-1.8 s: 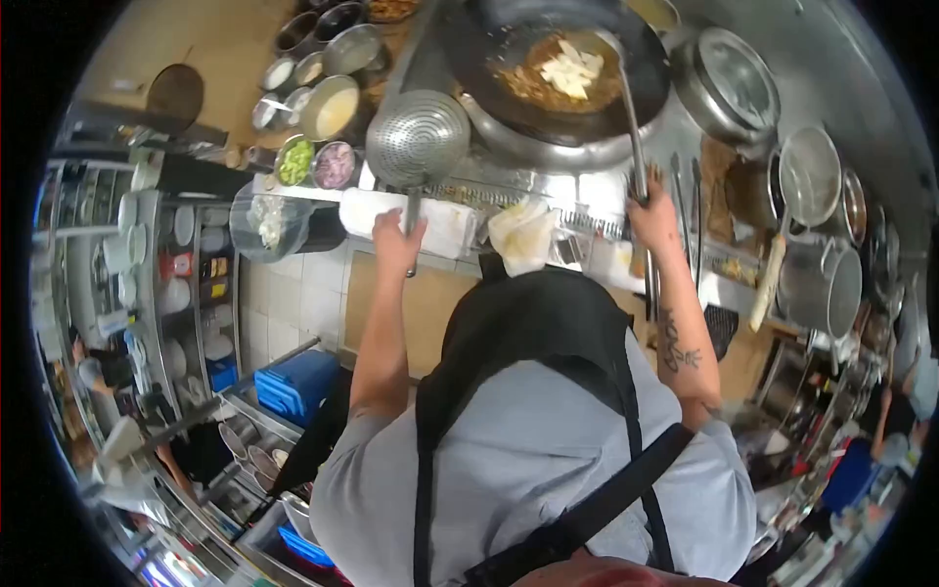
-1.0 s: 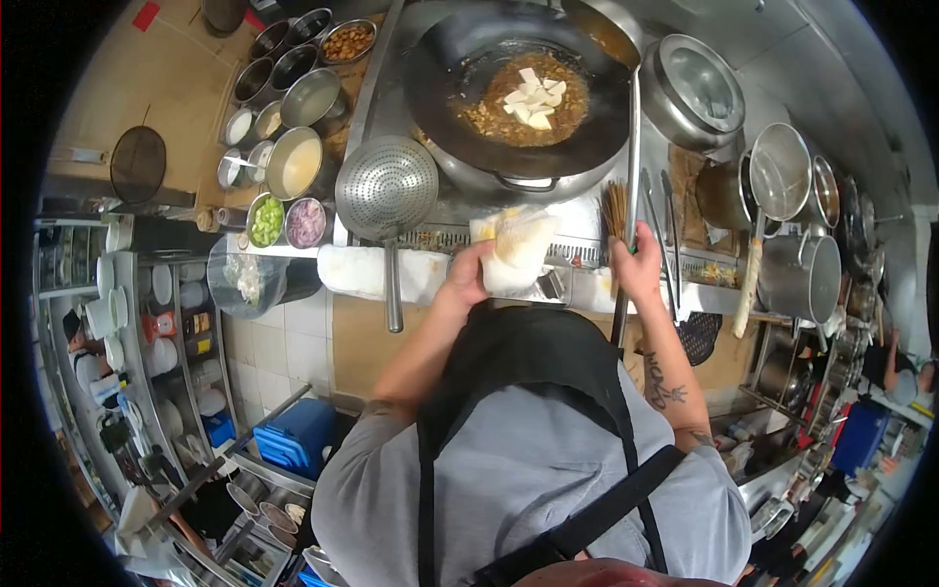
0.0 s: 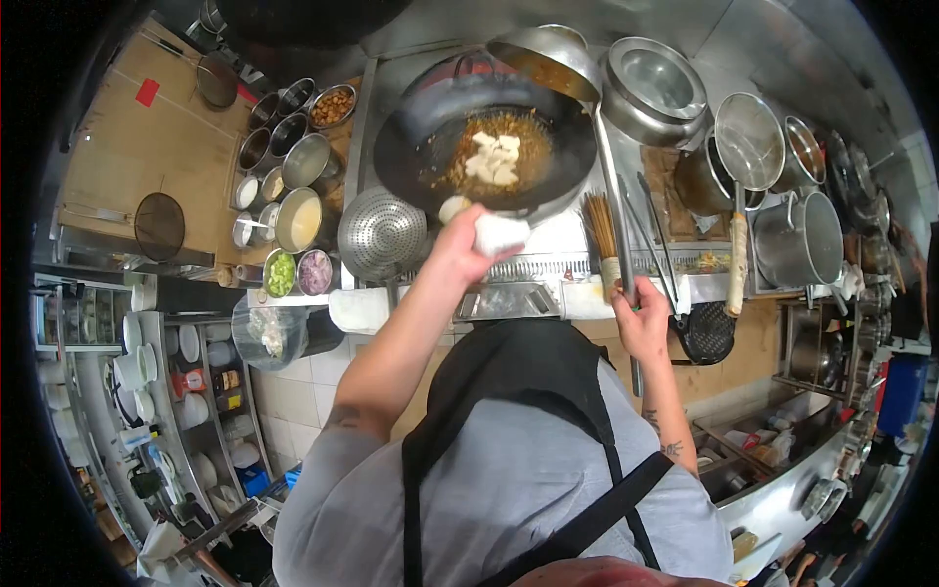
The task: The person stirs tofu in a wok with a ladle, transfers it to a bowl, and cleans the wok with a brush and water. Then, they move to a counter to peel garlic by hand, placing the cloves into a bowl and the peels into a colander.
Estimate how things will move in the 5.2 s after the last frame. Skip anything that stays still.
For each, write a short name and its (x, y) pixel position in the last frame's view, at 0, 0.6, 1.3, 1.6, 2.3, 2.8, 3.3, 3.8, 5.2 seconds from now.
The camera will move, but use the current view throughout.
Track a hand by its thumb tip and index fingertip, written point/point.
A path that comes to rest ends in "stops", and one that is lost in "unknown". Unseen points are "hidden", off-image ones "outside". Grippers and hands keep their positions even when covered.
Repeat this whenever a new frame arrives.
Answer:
black wok: (486, 138) (484, 185) (476, 155) (474, 137) (480, 167) (484, 120) (490, 121) (485, 123) (538, 200)
long steel ladle: (612, 183) (606, 218) (551, 205) (541, 199) (546, 184) (776, 227) (802, 175) (799, 169) (762, 456)
stained white cloth: (494, 230) (496, 301) (478, 269) (466, 249) (483, 304) (480, 218) (482, 217) (481, 217) (460, 314)
left hand: (488, 212)/(502, 212) (491, 280)/(502, 273) (480, 247)/(488, 245) (480, 228)/(486, 229) (483, 286)/(492, 280) (477, 198)/(488, 199) (469, 200)/(482, 200) (472, 194)/(485, 198) (450, 323)/(457, 314)
right hand: (615, 293)/(618, 286) (657, 324)/(661, 286) (606, 284)/(596, 241) (595, 284)/(587, 238) (574, 265)/(578, 230) (753, 238)/(757, 228) (805, 180)/(803, 187) (785, 184)/(784, 172) (718, 484)/(737, 450)

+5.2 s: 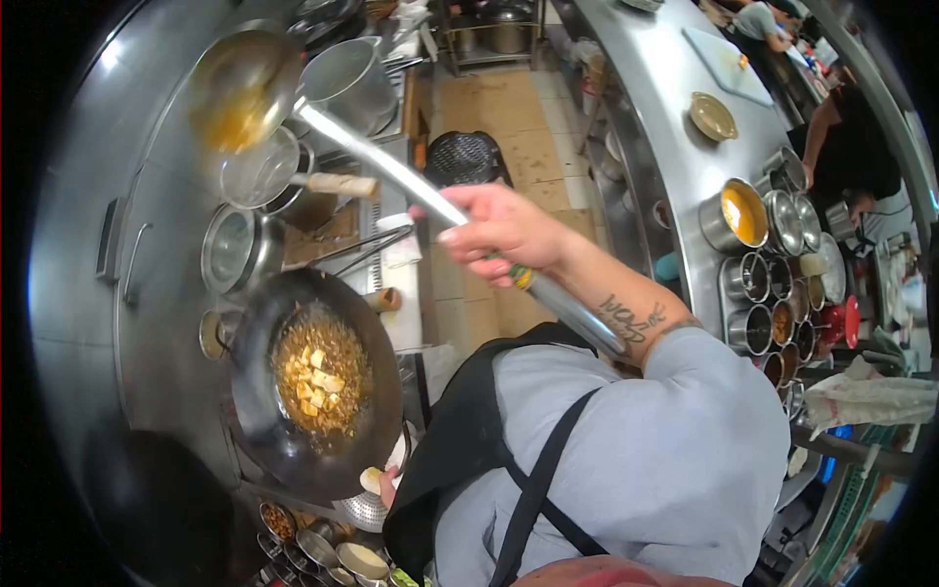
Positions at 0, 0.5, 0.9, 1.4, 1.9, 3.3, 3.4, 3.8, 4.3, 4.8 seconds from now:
black wok: (315, 382) (495, 128) (559, 110) (527, 91) (515, 48) (584, 57) (594, 55) (610, 54) (616, 49) (649, 40)
long steel ladle: (411, 183) (750, 135) (719, 163) (641, 116) (639, 60) (732, 126) (724, 144) (700, 158) (712, 156) (687, 85)
stained white cloth: (393, 467) (538, 251) (576, 174) (537, 158) (516, 114) (543, 117) (548, 111) (559, 98) (561, 83) (586, 68)
left hand: (410, 471)/(403, 464) (521, 243)/(527, 234) (573, 160)/(578, 158) (533, 151)/(537, 149) (512, 102)/(517, 103) (539, 104)/(545, 108) (547, 98)/(554, 102) (560, 85)/(564, 92) (562, 72)/(565, 80) (590, 60)/(594, 63)
right hand: (449, 243)/(415, 221) (756, 183)/(739, 156) (734, 217)/(720, 197) (647, 140)/(644, 137) (634, 58)/(642, 64) (725, 127)/(726, 127) (716, 145)/(727, 150) (685, 193)/(702, 178) (684, 184)/(705, 178) (694, 120)/(699, 102)

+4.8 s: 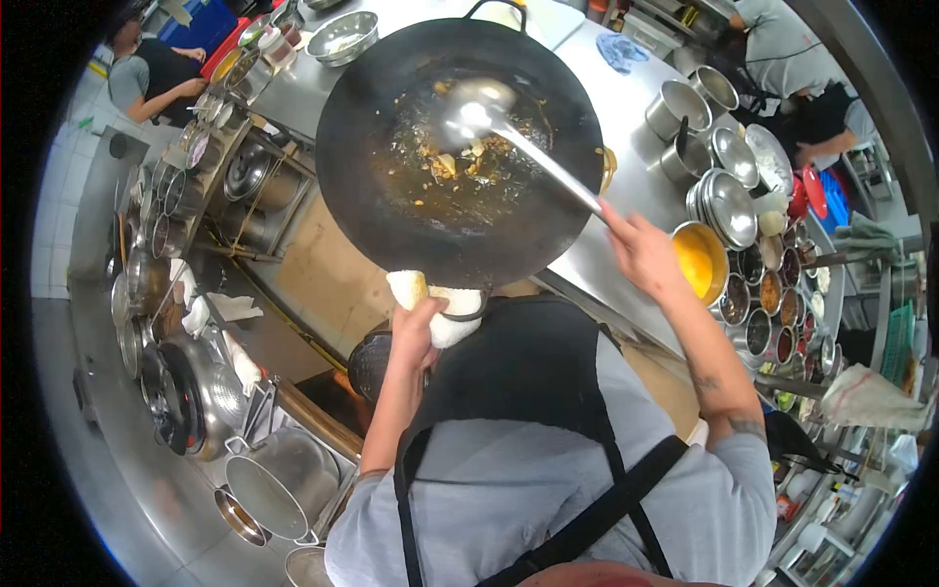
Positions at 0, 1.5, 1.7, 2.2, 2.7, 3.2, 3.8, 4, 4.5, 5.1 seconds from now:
black wok: (459, 153) (456, 135) (450, 139) (443, 144) (443, 143) (420, 138) (430, 390) (469, 560) outside outside
long steel ladle: (565, 179) (541, 211) (613, 217) (673, 211) (606, 206) (655, 199) (547, 388) outside outside outside
stained white cloth: (448, 313) (458, 283) (450, 288) (448, 283) (438, 289) (413, 277) (554, 500) (592, 582) outside outside
left hand: (442, 300)/(440, 279) (443, 273)/(439, 254) (431, 274)/(428, 258) (429, 266)/(425, 252) (415, 265)/(419, 260) (407, 258)/(404, 242) (533, 487)/(520, 474) (576, 571)/(561, 568) outside outside
right hand: (615, 239)/(603, 204) (598, 264)/(587, 237) (666, 270)/(654, 243) (718, 267)/(710, 240) (643, 248)/(632, 223) (702, 264)/(697, 236) (625, 403)/(595, 393) (646, 586)/(581, 569) outside outside

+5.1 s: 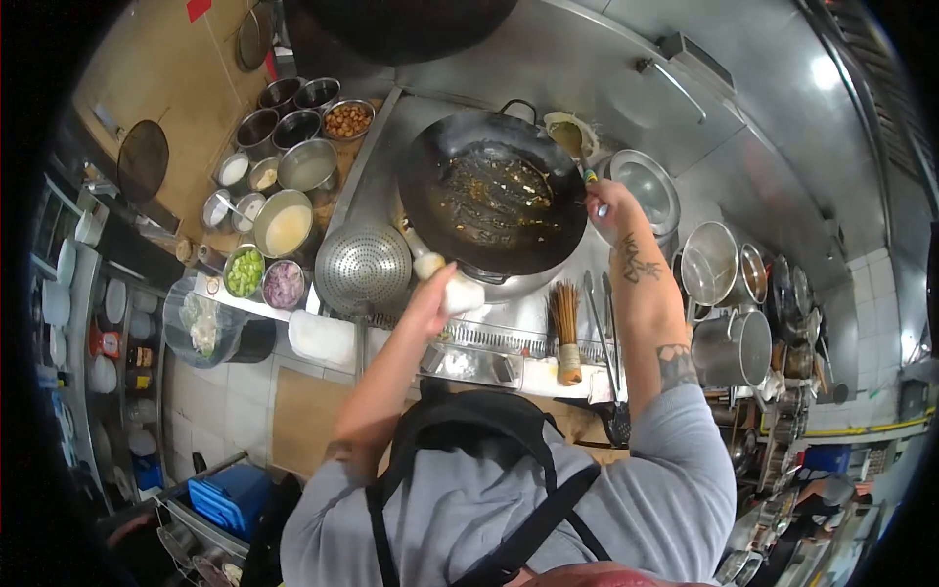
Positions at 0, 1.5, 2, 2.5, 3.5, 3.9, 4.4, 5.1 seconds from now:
long steel ladle: (584, 169) (682, 259) (646, 259) (658, 220) (525, 296) (428, 209) (446, 166) (426, 150)
stained white cloth: (458, 292) (469, 285) (483, 297) (465, 358) stops
bamboo wok brush: (566, 332) (566, 332) (566, 332) (566, 332) (566, 332) (566, 332) (515, 209) (513, 228)
left hand: (452, 264)/(463, 270) (472, 262)/(476, 268) (486, 271)/(489, 279) (465, 369)/(448, 320) (520, 332)/(502, 283) (433, 211)/(423, 209) (442, 157)/(437, 160) (459, 130)/(454, 119)
right hand: (589, 197)/(589, 199) (726, 317)/(704, 304) (637, 340)/(637, 336) (666, 230)/(661, 231) (570, 366)/(536, 357) (557, 358)/(571, 334) (535, 225)/(541, 214) (541, 251)/(548, 244)

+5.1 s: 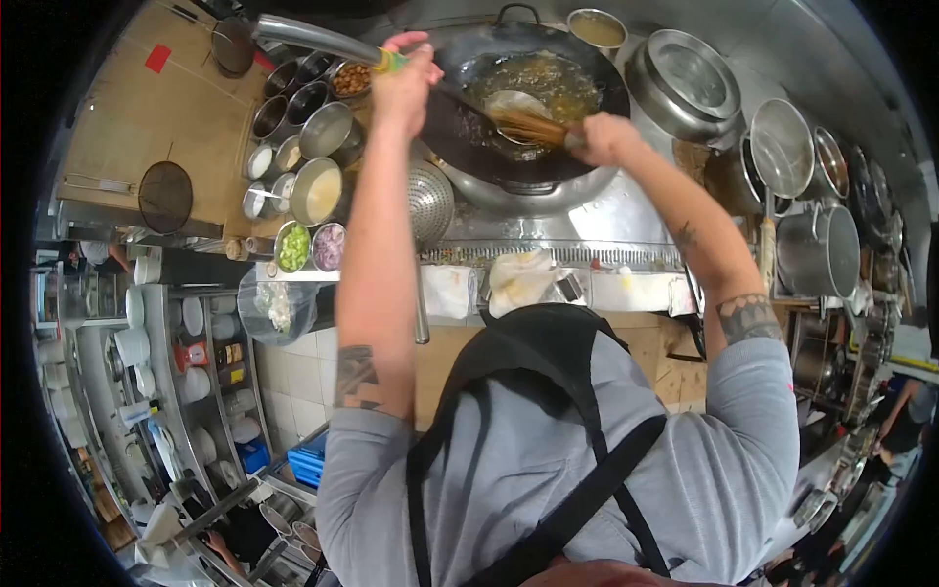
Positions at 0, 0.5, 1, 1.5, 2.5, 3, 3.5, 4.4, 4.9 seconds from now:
long steel ladle: (418, 76) (421, 96) (447, 88) (464, 95) (476, 183) (487, 137) stops
bamboo wok brush: (543, 131) (524, 119) (539, 105) (573, 109) (588, 96) (640, 255) (641, 236) stops
left hand: (431, 45)/(424, 36) (414, 58)/(408, 56) (464, 56)/(460, 41) (501, 89)/(505, 63) (461, 211)/(448, 163) (515, 319)/(522, 314) (563, 369)/(575, 362) (595, 437)/(598, 434) (453, 354)/(452, 351)
right hand: (582, 150)/(589, 140) (566, 145)/(568, 146) (581, 136)/(578, 123) (606, 125)/(609, 119) (617, 140)/(633, 126) (637, 282)/(654, 264) (622, 427)/(632, 421) (583, 483)/(583, 481) (610, 368)/(610, 368)

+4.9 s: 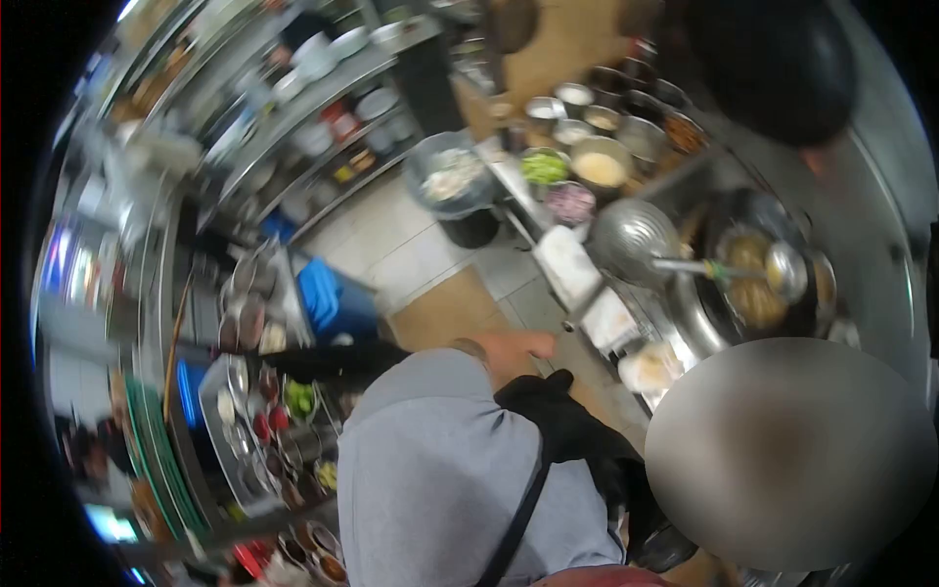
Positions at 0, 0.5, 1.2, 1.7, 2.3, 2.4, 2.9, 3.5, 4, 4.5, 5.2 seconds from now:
long steel ladle: (726, 271) (726, 271) (726, 271) (726, 271) (726, 271) (726, 271) (726, 271) (726, 271) (731, 281) (699, 268) (693, 288)
bamboo wok brush: (725, 427) (725, 427) (725, 427) (725, 427) (725, 427) (725, 427) (725, 427) (725, 427) (725, 423) (720, 422) (800, 315)
left hand: (547, 358)/(545, 356) (477, 451)/(480, 451) (592, 360)/(592, 353) (677, 198)/(675, 197) (697, 239)/(691, 239) (691, 227)/(679, 227) (650, 260)/(639, 257) (667, 216)/(664, 213) (710, 271)/(710, 295) (663, 273)/(670, 249) (662, 286)/(664, 274)
right hand: (618, 484)/(612, 485) (633, 432)/(630, 435) (636, 464)/(626, 455) (639, 481)/(627, 480) (539, 511)/(527, 511) (556, 509)/(548, 508) (556, 537)/(551, 536) (587, 510)/(579, 510) (721, 436)/(724, 443) (705, 434)/(729, 431) (789, 363)/(812, 340)

